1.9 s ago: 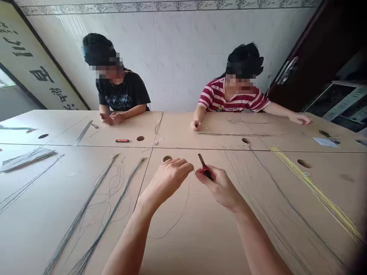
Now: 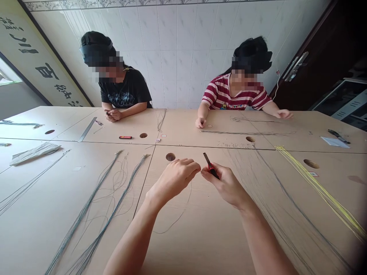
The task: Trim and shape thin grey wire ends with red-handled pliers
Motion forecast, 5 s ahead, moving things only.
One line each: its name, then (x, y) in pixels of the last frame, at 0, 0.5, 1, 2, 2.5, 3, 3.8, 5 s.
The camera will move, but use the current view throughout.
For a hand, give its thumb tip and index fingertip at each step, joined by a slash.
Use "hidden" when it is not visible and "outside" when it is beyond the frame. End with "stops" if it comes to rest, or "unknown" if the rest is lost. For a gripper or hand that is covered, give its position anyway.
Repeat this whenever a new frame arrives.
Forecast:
red-handled pliers: (212, 168) (212, 168) (213, 167) (220, 168) (220, 171) (218, 172) (213, 171) (201, 170)
left hand: (197, 169)/(198, 176) (195, 168)/(199, 170) (190, 165)/(195, 167) (201, 171)/(204, 177) (203, 176)/(204, 187) (194, 167)/(195, 169) (197, 168)/(200, 172) (194, 164)/(194, 169)
right hand: (200, 169)/(205, 176) (201, 169)/(206, 175) (202, 168)/(206, 175) (211, 160)/(210, 166) (210, 163)/(210, 171) (208, 164)/(208, 169) (204, 165)/(205, 172) (197, 170)/(196, 169)

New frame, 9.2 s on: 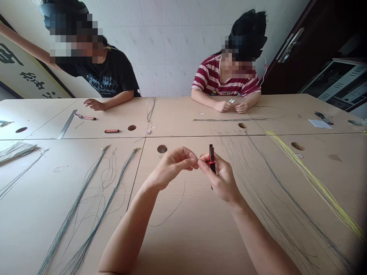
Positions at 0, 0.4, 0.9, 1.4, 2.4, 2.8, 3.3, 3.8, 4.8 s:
red-handled pliers: (212, 162) (211, 162) (212, 163) (212, 164) (211, 166) (212, 165) (210, 164) (213, 163) (222, 160)
left hand: (197, 160)/(197, 162) (198, 159)/(197, 161) (198, 159)/(196, 161) (199, 160)/(197, 162) (199, 161)/(197, 162) (199, 162)/(198, 162) (198, 159)/(197, 163) (198, 158)/(195, 162) (199, 174)/(201, 188)
right hand: (199, 160)/(202, 168) (199, 160)/(202, 166) (199, 161)/(202, 167) (200, 162)/(202, 167) (201, 162)/(202, 169) (201, 163)/(202, 169) (198, 163)/(200, 169) (201, 162)/(201, 166) (209, 155)/(211, 162)

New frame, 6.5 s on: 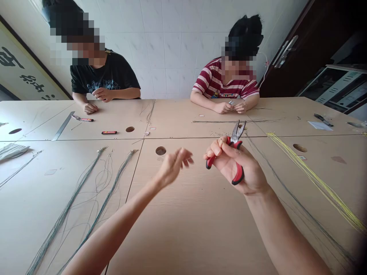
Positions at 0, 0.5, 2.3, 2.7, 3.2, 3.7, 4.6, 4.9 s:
red-handled pliers: (231, 151) (204, 157) hidden (219, 160) (218, 159) (214, 159) (205, 162) (218, 157)
single thin grey wire: (195, 154) (179, 147) hidden (191, 148) (201, 150) (198, 151) (191, 148) (198, 153)
left hand: (186, 147)/(192, 158) (146, 117)/(166, 117) (204, 142)/(237, 154) (177, 133)/(182, 131) (202, 145)/(212, 149) (199, 151)/(201, 155) (194, 145)/(192, 149) (198, 150)/(196, 155)
right hand: (221, 143)/(224, 148) (198, 149)/(202, 155) unknown

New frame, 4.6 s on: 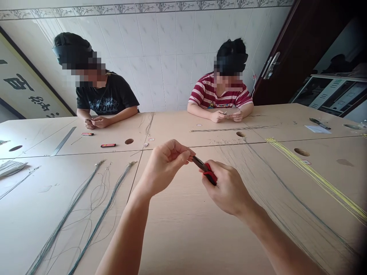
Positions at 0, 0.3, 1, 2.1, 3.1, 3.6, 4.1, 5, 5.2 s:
red-handled pliers: (205, 170) (217, 164) (211, 170) (210, 168) (210, 167) (210, 167) (210, 167) (207, 179) (206, 184)
single thin grey wire: (189, 157) (196, 161) (197, 162) (195, 154) (196, 154) (195, 155) (184, 160) (183, 167) (182, 173)
left hand: (191, 152)/(190, 157) (195, 158)/(195, 163) (196, 166)/(198, 168) (197, 150)/(197, 156) (197, 152)/(200, 157) (198, 154)/(199, 157) (185, 161)/(186, 168) (178, 140)/(174, 149) (182, 145)/(177, 154)
right hand: (205, 175)/(205, 178) (203, 164)/(205, 166) (204, 167)/(205, 172) (208, 171)/(215, 179) (209, 170)/(217, 177) (210, 167)/(216, 177) (210, 167)/(217, 178) (211, 178)/(214, 186) (212, 182)/(213, 189)

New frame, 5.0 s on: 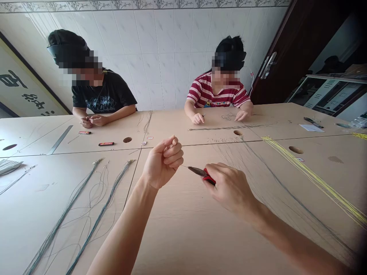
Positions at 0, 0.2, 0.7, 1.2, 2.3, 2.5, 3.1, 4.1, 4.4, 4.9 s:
red-handled pliers: (204, 175) (203, 180) (204, 181) (204, 185) (209, 181) (210, 180) (210, 182) (203, 187) (201, 185) (201, 185)
single thin grey wire: (181, 163) (180, 170) (181, 173) (181, 181) (182, 180) (181, 181) (191, 187) (176, 188) (181, 189) hidden
left hand: (176, 137)/(173, 146) (180, 142)/(175, 151) (183, 146)/(177, 153) (191, 158)/(184, 165) (188, 161)/(187, 170) (187, 166)/(189, 174) (187, 185)/(186, 195) (172, 190)/(175, 197) (176, 192)/(180, 197) unknown
right hand: (209, 174)/(211, 182) (209, 178)/(210, 185) (211, 178)/(210, 185) (210, 177)/(210, 184) (215, 173)/(214, 180) (214, 172)/(215, 179) (217, 171)/(218, 180) (207, 184)/(208, 190) (203, 182)/(206, 188) (203, 181)/(206, 187)

